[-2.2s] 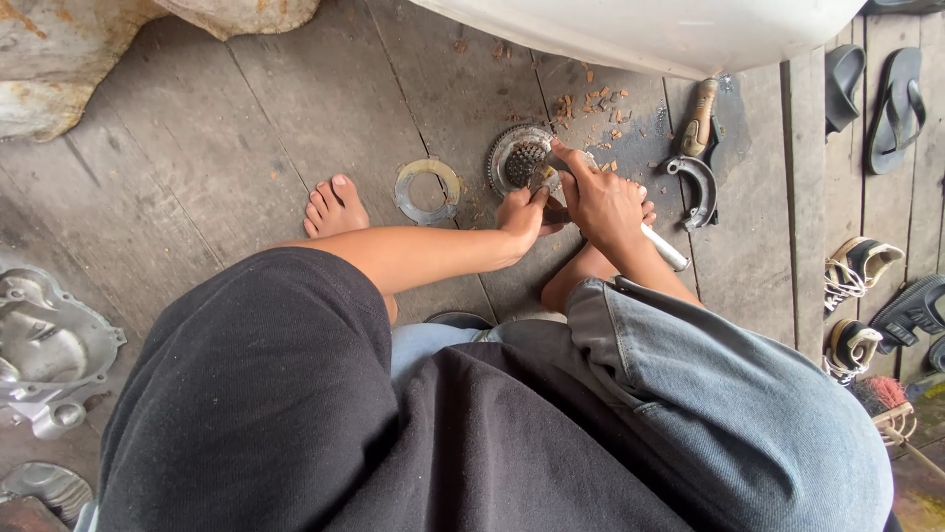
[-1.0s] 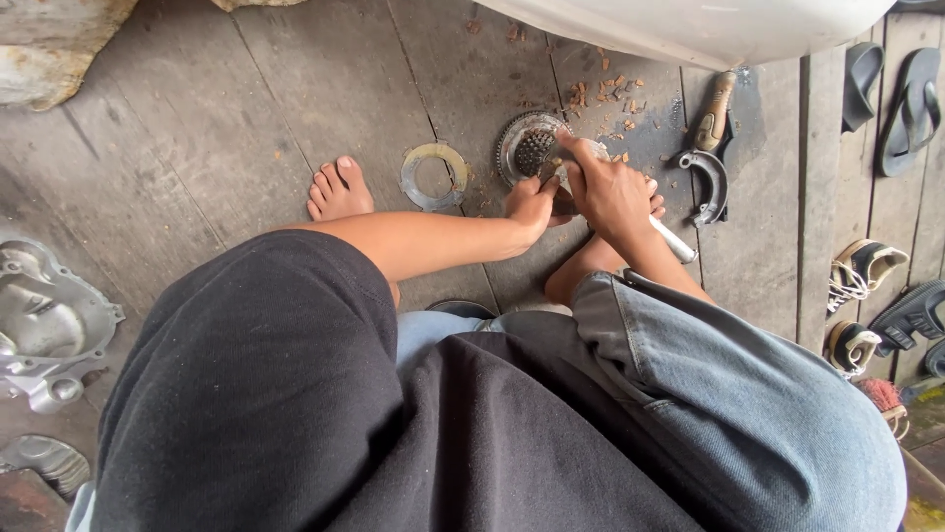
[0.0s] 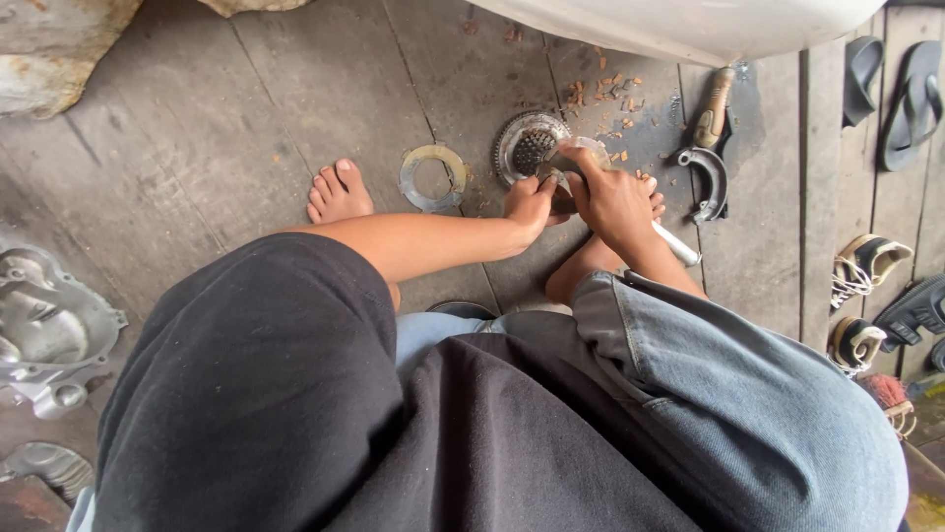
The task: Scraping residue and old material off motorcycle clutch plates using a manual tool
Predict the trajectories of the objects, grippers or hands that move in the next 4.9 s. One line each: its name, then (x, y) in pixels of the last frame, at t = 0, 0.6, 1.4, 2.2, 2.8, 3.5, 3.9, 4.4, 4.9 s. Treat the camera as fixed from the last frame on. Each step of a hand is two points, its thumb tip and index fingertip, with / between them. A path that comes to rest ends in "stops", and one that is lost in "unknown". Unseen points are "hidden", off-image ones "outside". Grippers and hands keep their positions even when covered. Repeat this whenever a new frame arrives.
left hand: (564, 173)/(563, 186) (556, 177)/(559, 194) (550, 190)/(548, 187) (550, 180)/(532, 171) (552, 174)/(531, 165) (550, 174)/(541, 170) stops
right hand: (573, 180)/(567, 154) (578, 170)/(574, 141) (582, 166)/(582, 130) (583, 162)/(582, 131) (581, 167)/(578, 139) (578, 162)/(574, 136) (581, 156)/(577, 127) stops

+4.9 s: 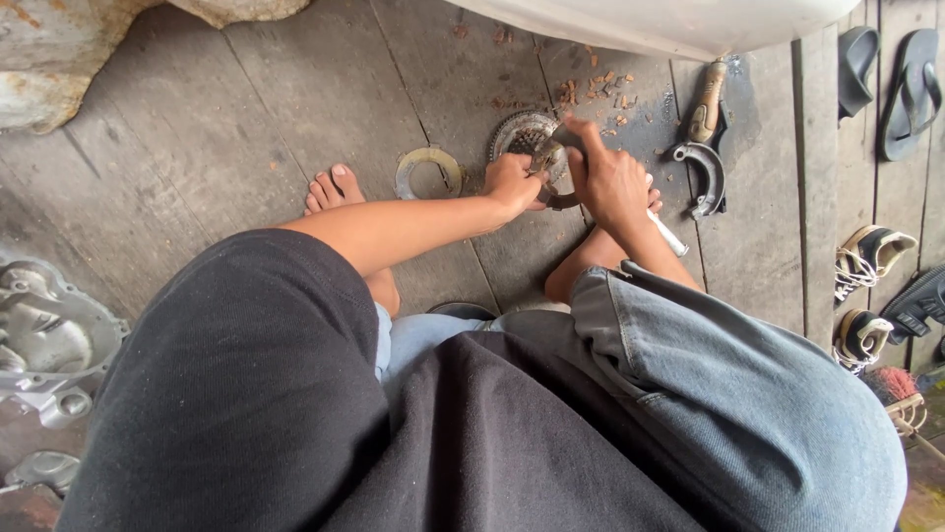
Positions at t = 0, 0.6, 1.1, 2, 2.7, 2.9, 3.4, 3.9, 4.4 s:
rusty ring-shaped clutch plate: (561, 174) (563, 169) (563, 169) (558, 174) (555, 174) (555, 174) (554, 177) (559, 185) (700, 209)
scraper with silver tube handle: (617, 192) (610, 194) (612, 197) (619, 196) (617, 200) (618, 196) (618, 200) (620, 201) (706, 153)
left hand: (546, 174)/(538, 172) (547, 174)/(546, 173) (546, 171)/(544, 172) (541, 176)/(537, 174) (536, 174)/(535, 172) (538, 175)/(536, 173) (539, 179)/(538, 176) (538, 185)/(535, 185) (679, 182)/(668, 203)
right hand: (571, 154)/(566, 126) (558, 163)/(555, 140) (560, 167)/(553, 143) (573, 158)/(569, 129) (572, 162)/(569, 137) (575, 158)/(571, 125) (576, 162)/(572, 130) (565, 176)/(578, 160) (710, 101)/(730, 59)

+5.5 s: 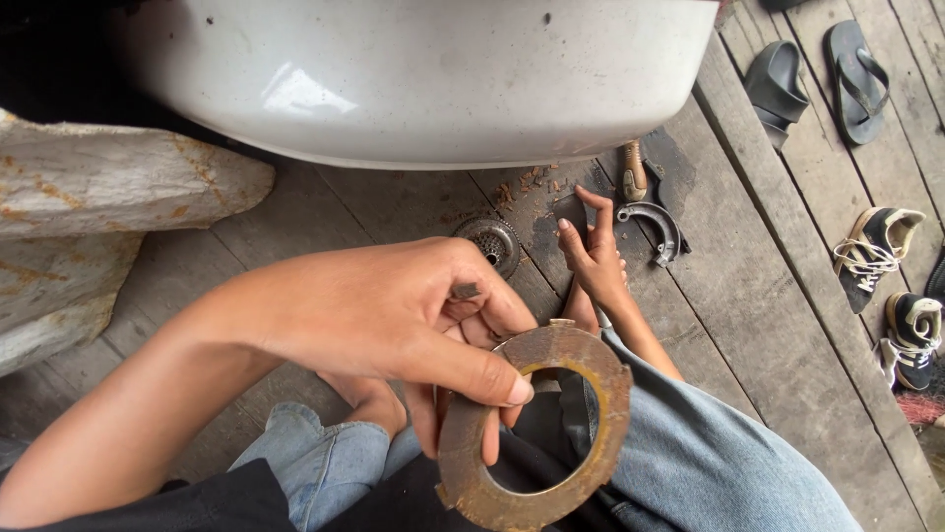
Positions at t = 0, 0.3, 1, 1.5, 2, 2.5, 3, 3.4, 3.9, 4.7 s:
rusty ring-shaped clutch plate: (534, 427) (542, 424) (543, 430) (538, 435) (479, 306) (479, 271) (486, 257) (492, 244) (485, 276) (486, 271)
scraper with silver tube handle: (594, 259) (594, 260) (592, 259) (588, 260) (583, 257) (580, 270) (591, 284) (588, 285) (587, 288) (578, 286)
left hand: (507, 402)/(494, 428) (515, 401)/(510, 430) (516, 411)/(502, 439) (512, 414)/(512, 445) (466, 287)/(459, 301) (465, 256)/(466, 264) (477, 237)/(478, 241) (470, 240)/(462, 220) (468, 266)/(466, 251) (472, 248)/(474, 263)
right hand: (563, 224)/(579, 191) (563, 223)/(580, 190) (562, 223)/(577, 188) (558, 224)/(573, 189) (540, 239)/(552, 195) (532, 269)/(517, 228) (529, 289)/(524, 263) (524, 280)/(520, 260) (520, 287)/(518, 273) (513, 282)/(504, 262)

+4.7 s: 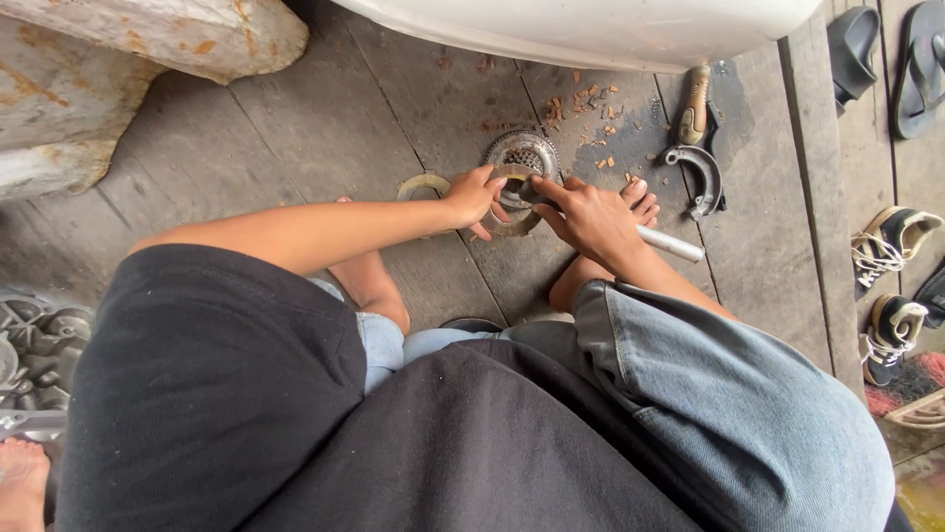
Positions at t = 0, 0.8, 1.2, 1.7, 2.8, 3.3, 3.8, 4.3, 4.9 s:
left hand: (500, 174)/(499, 191) (514, 174)/(504, 160) (524, 177)/(516, 159) (524, 178)/(518, 159) (520, 169)/(515, 154) (520, 165)/(518, 153) (523, 176)/(517, 155) (524, 165)/(519, 150) (522, 165)/(517, 149)

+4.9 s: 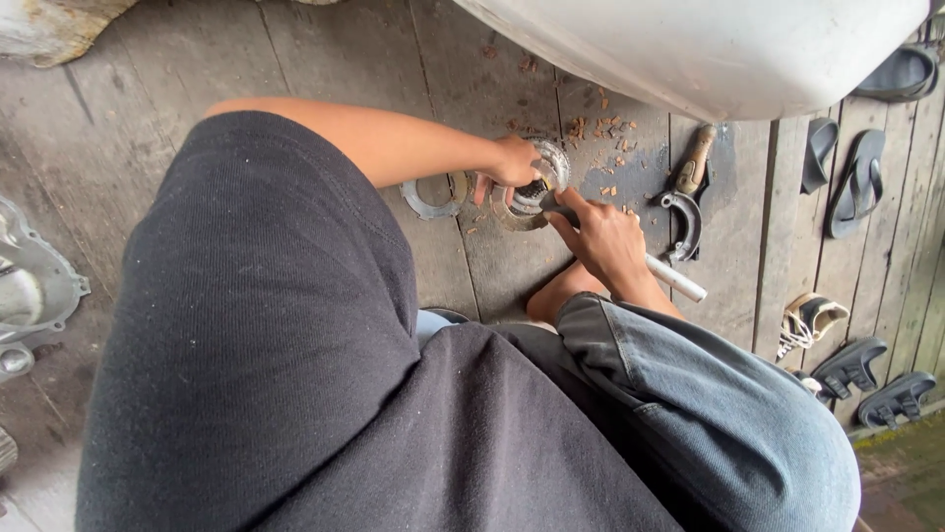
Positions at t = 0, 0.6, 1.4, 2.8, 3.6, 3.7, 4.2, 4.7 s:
left hand: (537, 174)/(531, 160) (543, 188)/(538, 167) (533, 179)/(526, 165) (545, 194)/(537, 174) (516, 191)/(525, 179) (522, 191)/(527, 184) (527, 207)/(528, 193) (528, 196)/(527, 174)

